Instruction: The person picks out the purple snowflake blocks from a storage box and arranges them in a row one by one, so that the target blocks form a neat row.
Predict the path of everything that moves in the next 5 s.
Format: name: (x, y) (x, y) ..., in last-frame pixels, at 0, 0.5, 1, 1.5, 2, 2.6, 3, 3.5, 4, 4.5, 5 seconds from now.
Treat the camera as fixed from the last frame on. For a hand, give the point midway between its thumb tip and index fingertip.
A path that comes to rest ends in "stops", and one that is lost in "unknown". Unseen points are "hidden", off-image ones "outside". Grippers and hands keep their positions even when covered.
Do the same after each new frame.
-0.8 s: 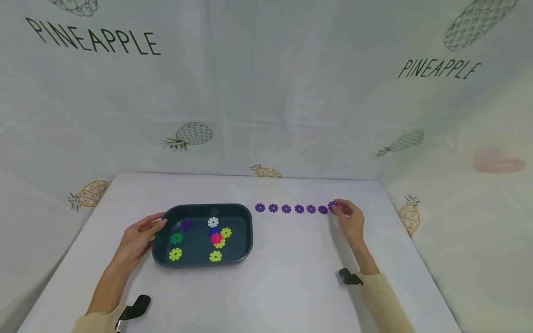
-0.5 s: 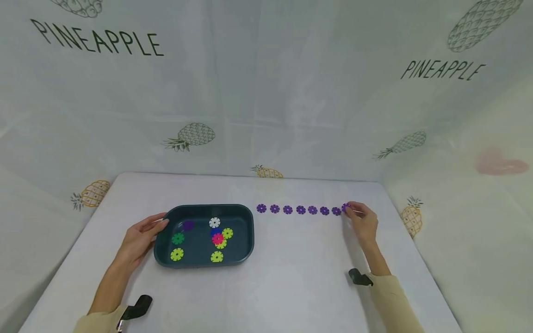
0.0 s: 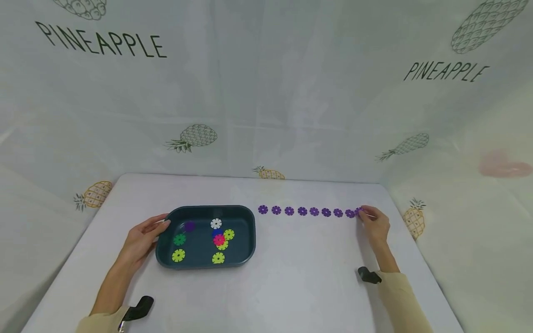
right hand: (366, 212) (368, 213) (369, 210) (354, 206) (334, 204) (303, 199) (276, 197) (244, 204) (218, 213) (199, 220) (188, 225)

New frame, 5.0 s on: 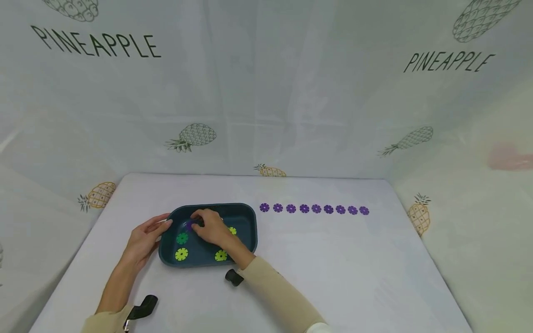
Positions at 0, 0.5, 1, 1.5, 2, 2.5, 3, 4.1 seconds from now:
purple snowflake block: (192, 225) (191, 227) (193, 230) (203, 228) (217, 223) (237, 211) (261, 201) (314, 199)
right hand: (190, 224) (184, 230) (186, 234) (197, 233) (214, 226) (233, 213) (261, 201) (317, 198)

